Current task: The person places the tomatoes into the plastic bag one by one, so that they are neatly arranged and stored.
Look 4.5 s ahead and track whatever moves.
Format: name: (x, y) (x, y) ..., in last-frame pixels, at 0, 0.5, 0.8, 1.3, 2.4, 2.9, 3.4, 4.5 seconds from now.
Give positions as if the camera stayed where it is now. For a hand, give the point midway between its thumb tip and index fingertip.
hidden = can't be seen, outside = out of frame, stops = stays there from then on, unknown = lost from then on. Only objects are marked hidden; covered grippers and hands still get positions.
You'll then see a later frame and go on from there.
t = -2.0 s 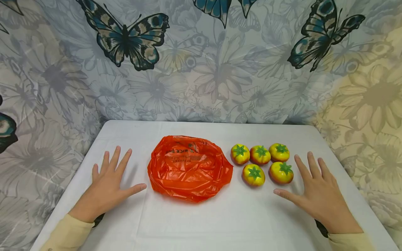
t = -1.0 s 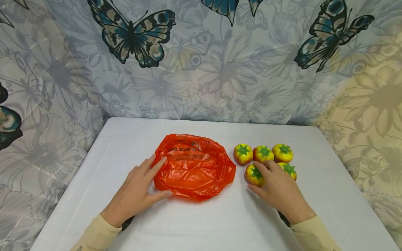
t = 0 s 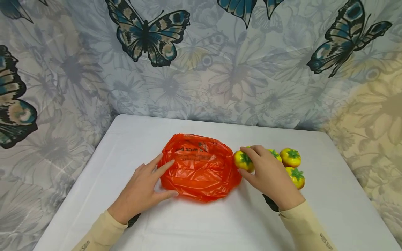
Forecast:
yellow-red tomato: (244, 161) (199, 151) (189, 151) (186, 151) (185, 156) stops
yellow-red tomato: (293, 178) (293, 178) (293, 178) (293, 178) (293, 178) (293, 178) (294, 178) (289, 168)
left hand: (181, 177) (178, 180) (178, 182) (178, 186) (179, 187) (181, 189) stops
right hand: (245, 161) (200, 152) (190, 151) (187, 151) (194, 149) (269, 163) (298, 176) (290, 168)

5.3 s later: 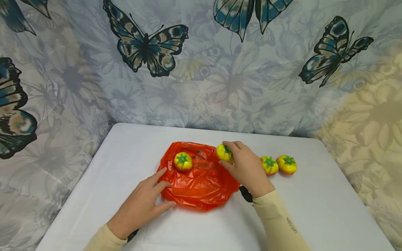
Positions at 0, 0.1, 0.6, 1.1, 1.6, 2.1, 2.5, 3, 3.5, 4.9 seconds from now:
yellow-red tomato: (227, 153) (220, 153) (205, 157) (203, 158) stops
yellow-red tomato: (248, 163) (248, 163) (248, 163) (248, 163) (248, 163) (248, 163) (248, 163) (248, 163) (248, 162) (235, 156)
right hand: (228, 153) (220, 154) (205, 156) (204, 158) (204, 160) (203, 160) (220, 157) (249, 159) (249, 162) (234, 157)

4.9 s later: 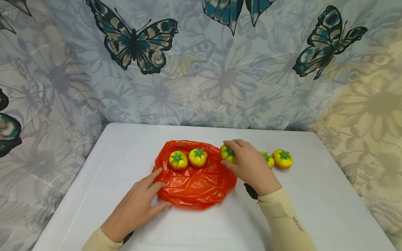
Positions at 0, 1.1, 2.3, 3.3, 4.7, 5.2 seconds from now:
yellow-red tomato: (229, 153) (177, 176) (176, 180) stops
right hand: (228, 154) (175, 178) (173, 180) (262, 151) (286, 153) (286, 156)

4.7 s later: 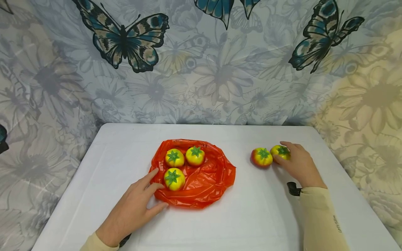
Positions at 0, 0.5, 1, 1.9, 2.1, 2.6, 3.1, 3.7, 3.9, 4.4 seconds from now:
yellow-red tomato: (280, 154) (280, 154) (286, 150) (246, 150) (229, 153) (200, 167) (192, 176) (193, 181) stops
right hand: (284, 150) (284, 152) (289, 147) (247, 148) (231, 152) (201, 168) (193, 177) (193, 183) stops

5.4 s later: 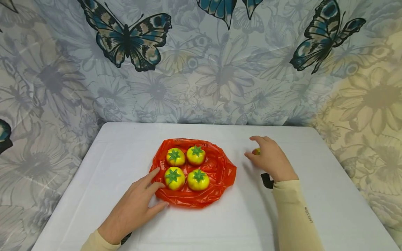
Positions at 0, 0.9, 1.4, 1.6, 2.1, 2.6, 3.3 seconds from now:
yellow-red tomato: (261, 155) (260, 156) (256, 153) (252, 152) (243, 151) (218, 156) (211, 161)
right hand: (254, 147) (262, 153) (258, 152) (254, 151) (243, 150) (218, 156) (211, 162)

